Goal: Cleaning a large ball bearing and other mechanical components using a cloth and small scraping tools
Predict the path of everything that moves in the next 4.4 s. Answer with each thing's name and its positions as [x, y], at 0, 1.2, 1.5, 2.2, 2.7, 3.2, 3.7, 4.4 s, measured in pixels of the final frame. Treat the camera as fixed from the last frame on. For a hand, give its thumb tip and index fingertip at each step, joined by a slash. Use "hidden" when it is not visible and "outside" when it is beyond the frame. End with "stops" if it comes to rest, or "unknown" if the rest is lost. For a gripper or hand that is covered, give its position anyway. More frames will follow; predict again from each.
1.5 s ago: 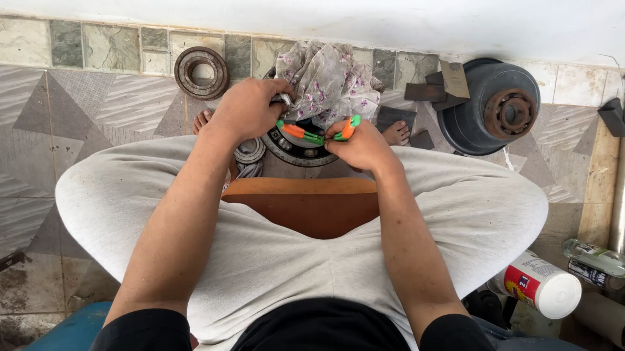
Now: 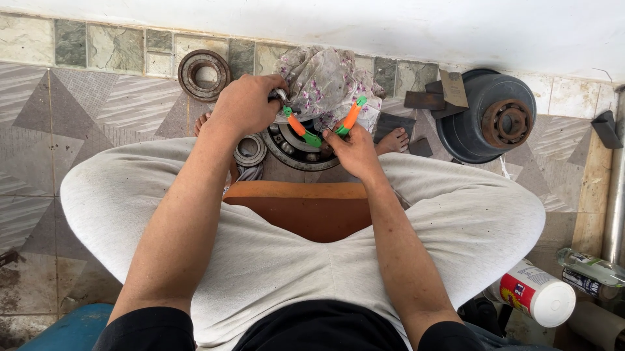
orange and green pruning shears: [321, 142] [363, 108] [333, 144] [321, 150] [319, 147] [365, 109] [350, 112] [329, 133]
left hand: [277, 101]/[283, 89] [312, 125]/[322, 110] [297, 124]/[304, 104] [297, 127]/[303, 101] [292, 108]/[304, 99] [319, 126]/[327, 107] [328, 125]/[334, 114] [295, 105]/[302, 93]
right hand: [329, 132]/[334, 136] [375, 110]/[377, 110] [343, 137]/[346, 134] [328, 145]/[331, 145] [325, 138]/[327, 141] [374, 111]/[374, 116] [361, 112]/[362, 113] [337, 135]/[337, 134]

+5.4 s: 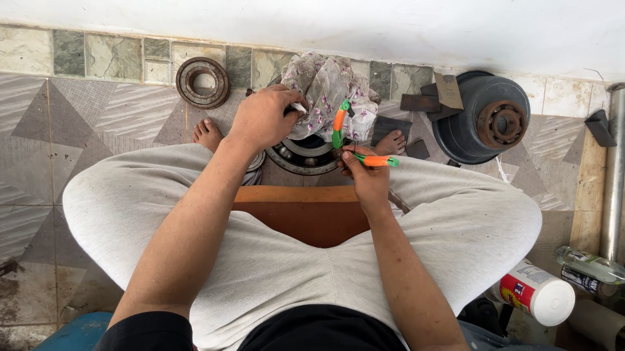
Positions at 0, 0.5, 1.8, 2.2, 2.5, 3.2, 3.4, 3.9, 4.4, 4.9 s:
orange and green pruning shears: [340, 145] [338, 141] [339, 139] [346, 125] [348, 124] [328, 145] [325, 149] [330, 147] [329, 145] [326, 141]
left hand: [296, 114]/[301, 104] [296, 115]/[301, 106] [299, 119]/[302, 107] [323, 140]/[329, 125] [319, 134]/[324, 125] [290, 121]/[295, 111] stops
right hand: [344, 151]/[344, 148] [344, 145]/[344, 143] [346, 140]/[345, 139] [356, 133]/[352, 128] [358, 134]/[353, 124] [334, 151]/[333, 148] [331, 155]/[331, 152] [339, 151]/[335, 145] [335, 149]/[330, 145] [334, 144]/[330, 141]

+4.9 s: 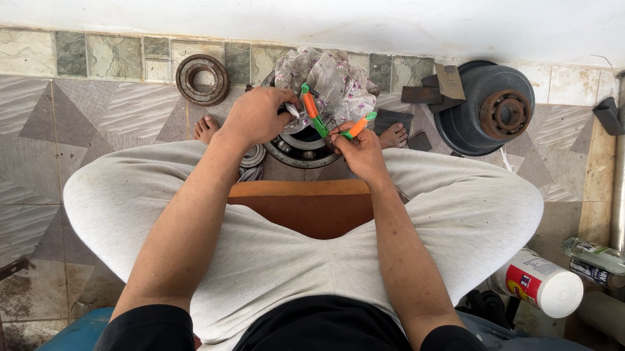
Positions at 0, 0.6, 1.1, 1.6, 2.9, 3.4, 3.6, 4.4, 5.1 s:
orange and green pruning shears: [325, 134] [326, 133] [326, 133] [323, 134] [332, 133] [327, 139] [326, 139] [335, 117] [325, 138]
left hand: [288, 114]/[292, 106] [290, 116]/[293, 106] [289, 115]/[294, 106] [290, 116]/[293, 106] [285, 118]/[293, 109] [285, 119]/[293, 112] [285, 119]/[293, 112] [310, 125]/[318, 111] [288, 120]/[292, 111]
right hand: [333, 136]/[330, 133] [334, 134]/[331, 133] [334, 134]/[331, 133] [330, 136]/[327, 136] [341, 141]/[341, 133] [335, 145]/[333, 137] [335, 147]/[331, 137] [344, 124]/[347, 117] [332, 144]/[334, 137]

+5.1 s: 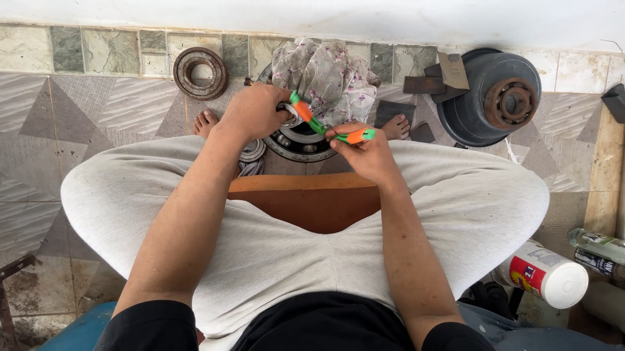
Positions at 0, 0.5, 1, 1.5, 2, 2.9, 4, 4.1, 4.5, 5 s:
orange and green pruning shears: [323, 132] [329, 127] [338, 124] [346, 115] [344, 112] [327, 124] [323, 129] [323, 128] [327, 116] [329, 125]
dirty white floral cloth: [324, 79] [326, 77] [321, 80] [318, 79] [319, 78] [325, 75] [324, 78] [325, 78] [312, 79] [324, 76]
left hand: [286, 113]/[290, 104] [285, 112]/[291, 103] [286, 113]/[291, 104] [305, 126]/[311, 111] [306, 120]/[314, 105] [291, 117]/[297, 104] [292, 116]/[298, 105] [292, 116]/[298, 104] [309, 131]/[317, 113] [289, 114]/[294, 102]
right hand: [331, 138]/[333, 130] [336, 133]/[335, 126] [341, 133]/[342, 127] [353, 122]/[355, 115] [352, 122]/[354, 116] [334, 131]/[331, 125] [330, 134]/[327, 129] [330, 134]/[328, 129] [337, 124]/[338, 115] [335, 132]/[334, 125]

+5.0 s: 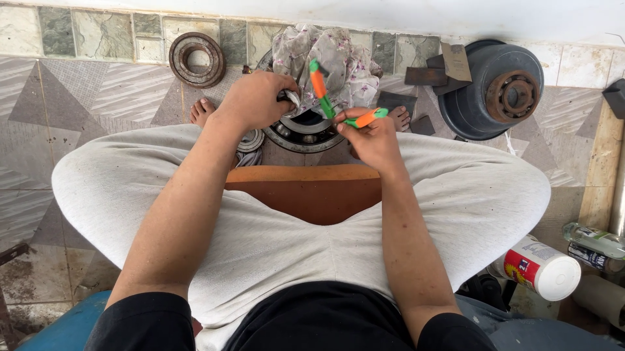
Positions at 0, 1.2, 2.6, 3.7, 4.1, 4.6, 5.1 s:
orange and green pruning shears: [332, 116] [323, 136] [318, 128] [332, 101] [355, 88] [326, 121] [327, 118]
left hand: [291, 103]/[296, 91] [293, 106]/[297, 94] [271, 81]/[277, 64] [302, 104]/[310, 90] [309, 107]/[312, 95] [285, 84]/[297, 83] [282, 107]/[303, 50]
right hand: [338, 123]/[338, 115] [332, 142]/[326, 141] [328, 128]/[320, 129] [343, 93]/[344, 97] [367, 88]/[368, 89] [329, 127]/[332, 122] [331, 120]/[335, 118]

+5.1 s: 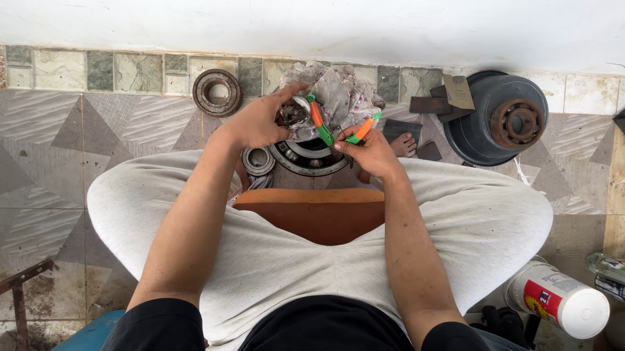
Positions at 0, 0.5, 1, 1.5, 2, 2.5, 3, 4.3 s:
orange and green pruning shears: [330, 142] [331, 145] [331, 142] [330, 140] [372, 112] [348, 116] [351, 114] [364, 104]
dirty white floral cloth: [332, 98] [328, 97] [329, 96] [328, 97] [324, 96] [328, 100] [329, 101] [168, 58]
left hand: [288, 132]/[307, 83] [280, 114]/[271, 98] [287, 114]/[285, 84] [278, 116]/[280, 73] [298, 92]/[304, 68] [316, 128]/[326, 89] [314, 126]/[326, 86] [87, 32]/[56, 10]
right hand: [334, 144]/[338, 142] [335, 148]/[336, 143] [337, 145]/[338, 145] [336, 142]/[340, 141] [383, 119]/[383, 115] [356, 123]/[358, 118] [357, 120]/[358, 116] [373, 115]/[378, 106]

